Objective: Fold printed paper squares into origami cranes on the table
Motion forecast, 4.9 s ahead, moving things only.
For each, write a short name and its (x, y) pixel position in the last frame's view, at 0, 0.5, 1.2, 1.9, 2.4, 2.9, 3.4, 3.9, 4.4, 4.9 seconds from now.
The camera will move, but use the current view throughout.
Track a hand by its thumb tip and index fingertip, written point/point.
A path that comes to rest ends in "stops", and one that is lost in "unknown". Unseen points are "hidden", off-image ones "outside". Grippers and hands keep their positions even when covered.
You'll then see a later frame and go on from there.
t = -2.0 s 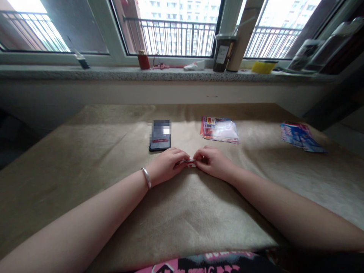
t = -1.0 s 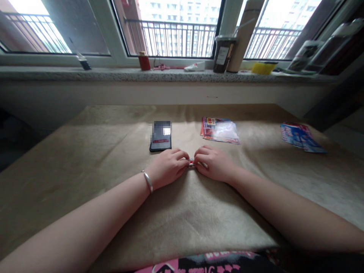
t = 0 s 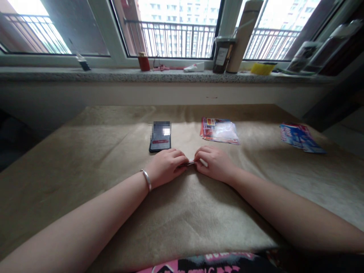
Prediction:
printed paper origami crane: (191, 164) (190, 163) (190, 162) (189, 160) (187, 158) (186, 161) (188, 159) (188, 158) (188, 162) (188, 165)
left hand: (187, 167)/(187, 165) (187, 164)/(185, 164) (185, 161)/(182, 163) (183, 156)/(181, 161) (185, 159)/(186, 160) (184, 159)/(184, 166) (188, 164)/(189, 165) stops

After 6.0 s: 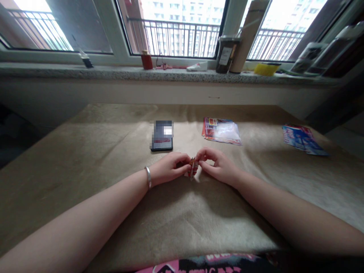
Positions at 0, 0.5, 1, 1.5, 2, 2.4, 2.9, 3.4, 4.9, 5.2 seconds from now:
printed paper origami crane: (193, 168) (193, 168) (193, 167) (191, 162) (191, 159) (190, 161) (192, 169) stops
left hand: (191, 167)/(191, 171) (192, 167)/(191, 172) (192, 167)/(192, 171) (196, 168)/(194, 165) (196, 165)/(194, 164) (195, 162)/(194, 164) (198, 168)/(194, 164) (199, 166)/(196, 167) (202, 166)/(196, 164) (201, 163)/(197, 163)

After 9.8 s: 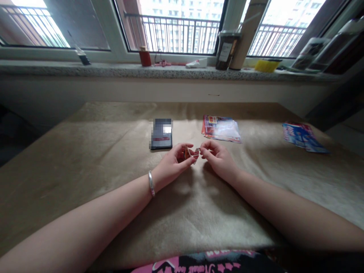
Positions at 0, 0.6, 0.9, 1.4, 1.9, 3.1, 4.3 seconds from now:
left hand: (199, 159)/(194, 148) (197, 157)/(194, 151) (199, 156)/(194, 155) (198, 155)/(192, 154) (195, 159)/(194, 157) (194, 159)/(194, 159) (191, 156)/(192, 154)
right hand: (200, 149)/(201, 151) (195, 153)/(196, 154) (194, 154)/(195, 155) (193, 157)/(195, 158) (195, 156)/(198, 156) (198, 153)/(197, 153) (196, 153)/(198, 155)

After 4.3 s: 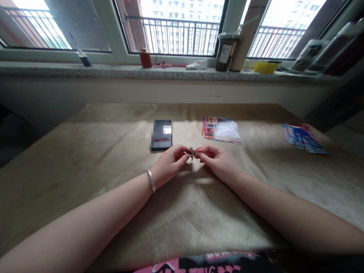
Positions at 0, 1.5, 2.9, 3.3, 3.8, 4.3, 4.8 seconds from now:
left hand: (191, 157)/(192, 155) (186, 148)/(181, 152) (192, 154)/(188, 157) (191, 154)/(187, 156) (190, 151)/(185, 155) stops
right hand: (195, 154)/(198, 157) (202, 147)/(207, 150) (192, 155)/(195, 158) (194, 154)/(193, 157) (196, 153)/(202, 158) (199, 152)/(204, 156) (201, 152)/(206, 156)

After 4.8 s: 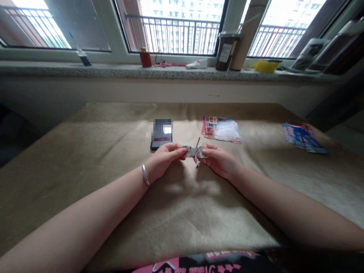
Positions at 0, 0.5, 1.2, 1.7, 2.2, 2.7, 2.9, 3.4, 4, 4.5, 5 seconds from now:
printed paper origami crane: (195, 152) (193, 152) (193, 152) (194, 153) (194, 151) (195, 151) (194, 148) (196, 144) (194, 137) (198, 141) (199, 137)
left hand: (189, 150)/(184, 155) (189, 149)/(187, 155) (188, 148)/(186, 154) (185, 148)/(185, 156) (184, 145)/(185, 153) (184, 146)/(185, 154) (182, 142)/(184, 152) (180, 140)/(180, 150) (183, 145)/(186, 147) (192, 157)/(196, 157) (190, 166)/(197, 161)
right hand: (201, 151)/(207, 155) (198, 149)/(196, 154) (196, 150)/(194, 154) (202, 149)/(199, 153) (202, 143)/(196, 149) (203, 142)/(197, 149) (201, 139)/(196, 145) (206, 135)/(201, 144) (205, 137)/(207, 144) (200, 144)/(204, 146) (202, 137)/(205, 139)

